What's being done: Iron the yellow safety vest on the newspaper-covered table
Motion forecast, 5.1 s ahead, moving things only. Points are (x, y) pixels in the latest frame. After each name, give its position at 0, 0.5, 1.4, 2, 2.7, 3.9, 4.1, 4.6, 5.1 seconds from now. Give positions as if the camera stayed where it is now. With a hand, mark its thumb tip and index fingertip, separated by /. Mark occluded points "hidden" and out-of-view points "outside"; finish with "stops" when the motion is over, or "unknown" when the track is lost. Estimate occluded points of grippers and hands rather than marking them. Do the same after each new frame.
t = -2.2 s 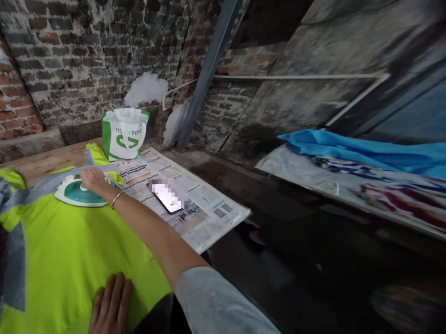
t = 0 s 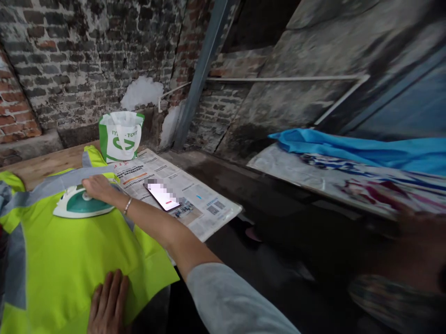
white and teal clothes iron: (84, 203) (88, 203) (88, 195) (96, 239) (68, 208) (88, 198) (88, 193) (99, 253) (78, 213)
left hand: (123, 305)/(125, 280) (121, 305)/(125, 278) (122, 312)/(130, 282) (121, 314)/(130, 282) (124, 310)/(129, 282) (128, 311)/(130, 284) (129, 309)/(130, 284) (126, 311)/(130, 283) (134, 308)/(132, 286)
right hand: (85, 191)/(86, 189) (87, 194)/(86, 187) (86, 183)/(89, 182) (93, 228)/(93, 222) (67, 195)/(68, 194) (86, 189)/(88, 184) (86, 185)/(89, 179) (96, 236)/(96, 230) (73, 203)/(77, 199)

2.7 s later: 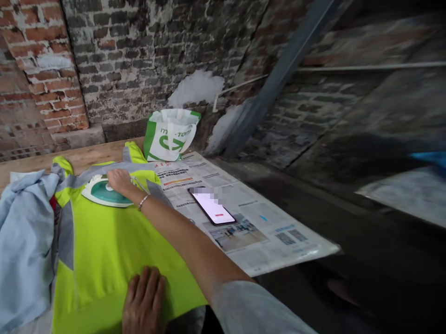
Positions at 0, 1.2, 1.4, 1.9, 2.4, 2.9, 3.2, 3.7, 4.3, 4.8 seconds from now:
white and teal clothes iron: (109, 192) (127, 187) (127, 182) (136, 240) (117, 199) (115, 207) (129, 254) (107, 210) (117, 188) (122, 183)
left hand: (154, 302)/(164, 277) (160, 304)/(165, 280) (162, 303)/(166, 280) (156, 303)/(164, 280) (168, 305)/(167, 282) (166, 306)/(167, 282) (165, 305)/(165, 280) (168, 313)/(167, 282) (78, 202)/(77, 196) (81, 203)/(77, 195)
right hand: (110, 180)/(110, 179) (127, 178)/(128, 174) (127, 174)/(129, 169) (135, 224)/(135, 219) (114, 189)/(117, 186) (113, 199)/(115, 194) (128, 236)/(127, 231) (108, 195)/(107, 194) (117, 177)/(118, 175) (120, 175)/(122, 171)

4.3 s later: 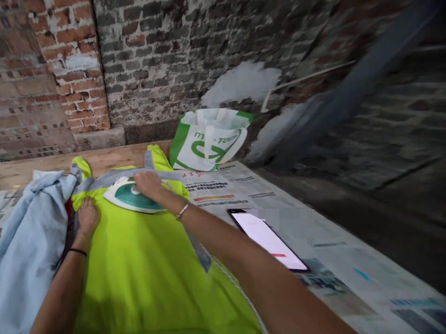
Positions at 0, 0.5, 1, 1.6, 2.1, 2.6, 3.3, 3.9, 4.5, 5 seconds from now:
white and teal clothes iron: (135, 196) (141, 191) (143, 188) (153, 249) (148, 235) (145, 196) (155, 217) (147, 214) (145, 219) (144, 216)
left hand: (92, 206)/(92, 199) (95, 207)/(92, 198) (95, 205)/(89, 197) (94, 204)/(91, 197) (102, 283)/(91, 253) (117, 304)/(96, 260) (116, 311)/(92, 263) (116, 311)/(90, 263) (115, 310)/(89, 266) (117, 313)/(88, 267)
right hand: (136, 183)/(137, 182) (140, 182)/(141, 177) (140, 180)/(141, 175) (156, 233)/(154, 228) (147, 221)/(147, 214) (138, 182)/(145, 181) (155, 205)/(158, 197) (147, 207)/(149, 199) stops

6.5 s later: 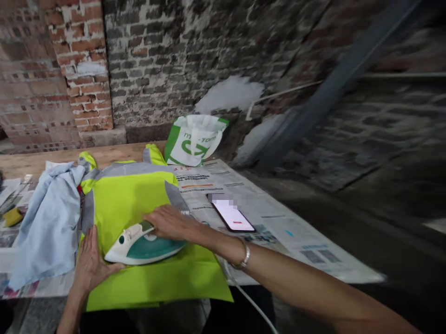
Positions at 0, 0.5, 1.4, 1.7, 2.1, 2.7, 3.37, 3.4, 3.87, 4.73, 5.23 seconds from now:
white and teal clothes iron: (145, 247) (146, 185) (155, 238) (146, 216) (136, 179) (149, 239) (130, 182) (130, 181) (135, 212) (148, 198) (145, 198)
left hand: (118, 260)/(93, 226) (115, 262)/(97, 227) (117, 260)/(97, 227) (118, 261)/(97, 228) (120, 266)/(100, 229) (121, 263)/(98, 228) (122, 267)/(100, 229) (122, 267)/(100, 229) (119, 263)/(95, 227) (162, 281)/(169, 254) unknown
right hand: (147, 230)/(146, 226) (146, 178)/(146, 174) (158, 222)/(157, 221) (146, 204)/(147, 200) (136, 171)/(138, 167) (151, 222)/(151, 221) (130, 172)/(132, 170) (130, 173)/(132, 170) (134, 203)/(135, 200) (149, 190)/(149, 187) (146, 187)/(145, 183)

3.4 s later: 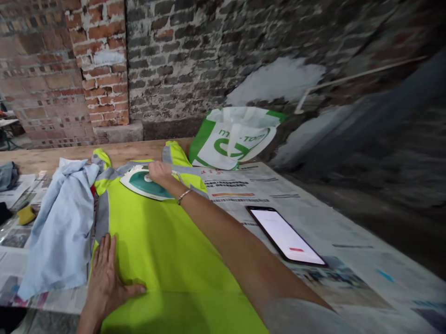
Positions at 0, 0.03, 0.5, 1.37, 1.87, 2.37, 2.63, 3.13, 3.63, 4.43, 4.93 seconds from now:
white and teal clothes iron: (148, 183) (147, 182) (154, 220) (170, 204) (166, 204) (165, 182) (175, 228) (169, 212) (163, 189) (157, 196) (160, 227)
left hand: (137, 282)/(112, 236) (137, 282)/(113, 236) (133, 277)/(107, 234) (187, 309)/(197, 279) unknown
right hand: (148, 173)/(151, 169) (148, 173)/(150, 169) (153, 210)/(154, 205) (171, 195)/(172, 191) (168, 191)/(167, 187) (166, 176)/(166, 171) (175, 214)/(175, 210) (172, 199)/(172, 195) (163, 181)/(165, 176) (158, 185)/(159, 182) (160, 215)/(161, 210)

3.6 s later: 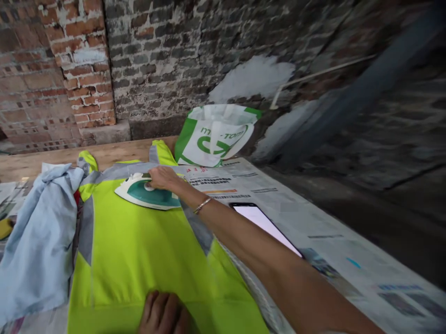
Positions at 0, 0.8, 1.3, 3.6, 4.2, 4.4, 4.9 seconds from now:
white and teal clothes iron: (148, 193) (142, 200) (144, 234) (151, 207) (149, 221) (145, 193) (150, 236)
right hand: (148, 184)/(150, 179) (142, 190)/(144, 186) (144, 222)/(146, 215) (151, 198)/(154, 191) (150, 208)/(154, 203) (150, 180)/(151, 180) (152, 223)/(155, 215)

